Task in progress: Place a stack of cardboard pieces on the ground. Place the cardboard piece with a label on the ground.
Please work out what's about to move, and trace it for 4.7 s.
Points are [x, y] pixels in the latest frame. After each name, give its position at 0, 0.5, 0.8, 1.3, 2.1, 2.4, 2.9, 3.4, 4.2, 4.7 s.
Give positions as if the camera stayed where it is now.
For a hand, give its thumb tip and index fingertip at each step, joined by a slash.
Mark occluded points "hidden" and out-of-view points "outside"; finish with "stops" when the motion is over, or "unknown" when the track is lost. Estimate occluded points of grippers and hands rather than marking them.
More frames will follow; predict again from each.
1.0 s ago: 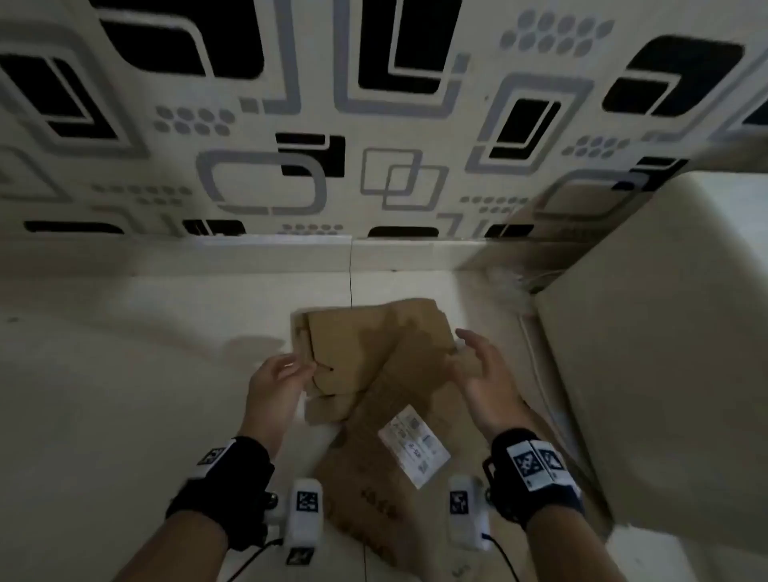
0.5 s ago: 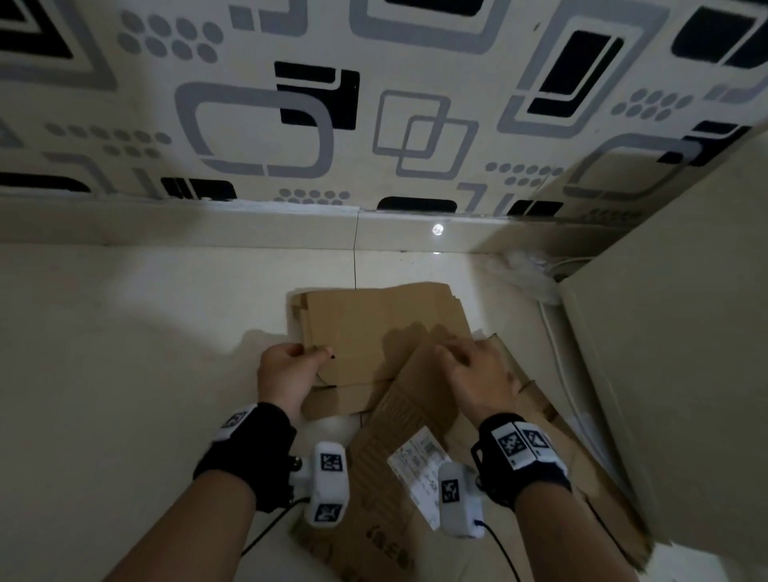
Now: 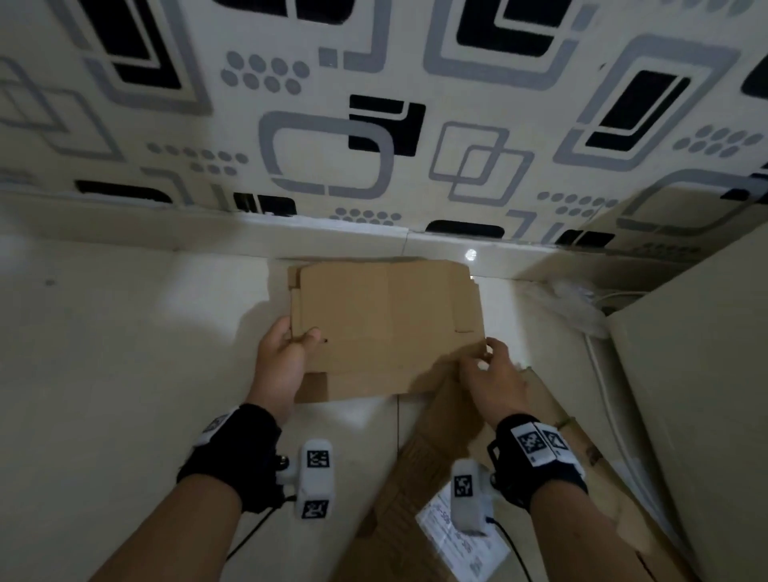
stack of small plain cardboard pieces: [386, 328] [304, 322] [293, 315] [289, 313] [289, 313] [289, 313] [289, 313] hidden hidden hidden
flattened cardboard with a white shipping label: [456, 534] [456, 534] [456, 534] [456, 534] [480, 549] [455, 509] [419, 394] [329, 372] [292, 340] [304, 340]
left hand: [314, 332]/[318, 319] [231, 316]/[226, 308] [229, 331]/[219, 308] [314, 312]/[311, 314] [442, 444]/[432, 431] [425, 395]/[414, 383] [344, 311]/[340, 310] [239, 339]/[254, 331] [250, 405]/[242, 342] [281, 364]/[271, 327]
right hand: [465, 355]/[480, 340] [390, 338]/[392, 332] [364, 355]/[377, 338] [416, 350]/[423, 319] [550, 435]/[541, 411] [552, 416]/[546, 404] [521, 388]/[512, 380] [423, 356]/[424, 338] [379, 338]/[391, 311] [409, 349]/[420, 323]

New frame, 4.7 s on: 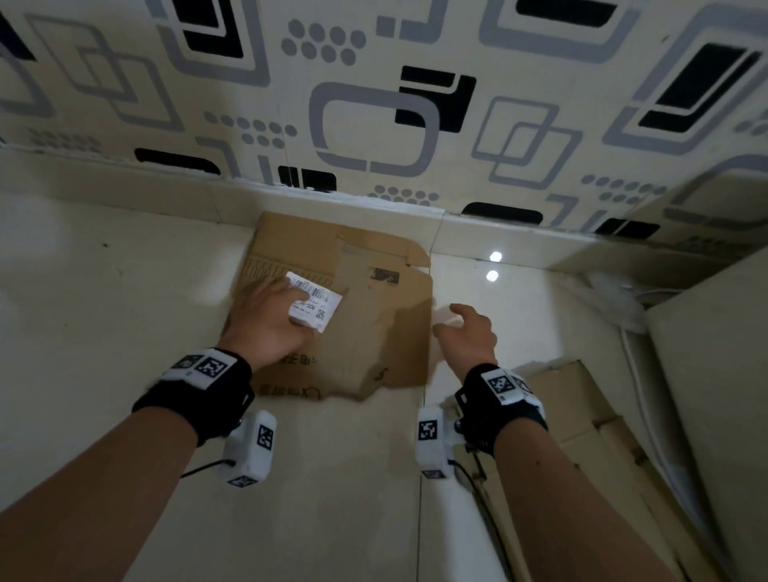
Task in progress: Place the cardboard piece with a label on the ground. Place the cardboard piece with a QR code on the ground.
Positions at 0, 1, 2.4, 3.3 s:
flattened cardboard with a QR code: [590, 486] [586, 494] [417, 306] [336, 301]
left hand: [315, 331]/[307, 296] [552, 456]/[511, 387] [316, 260]/[318, 264] [254, 318]/[235, 276]
right hand: [440, 326]/[451, 303] [603, 431]/[616, 400] [507, 333]/[497, 334] [432, 337]/[438, 306]

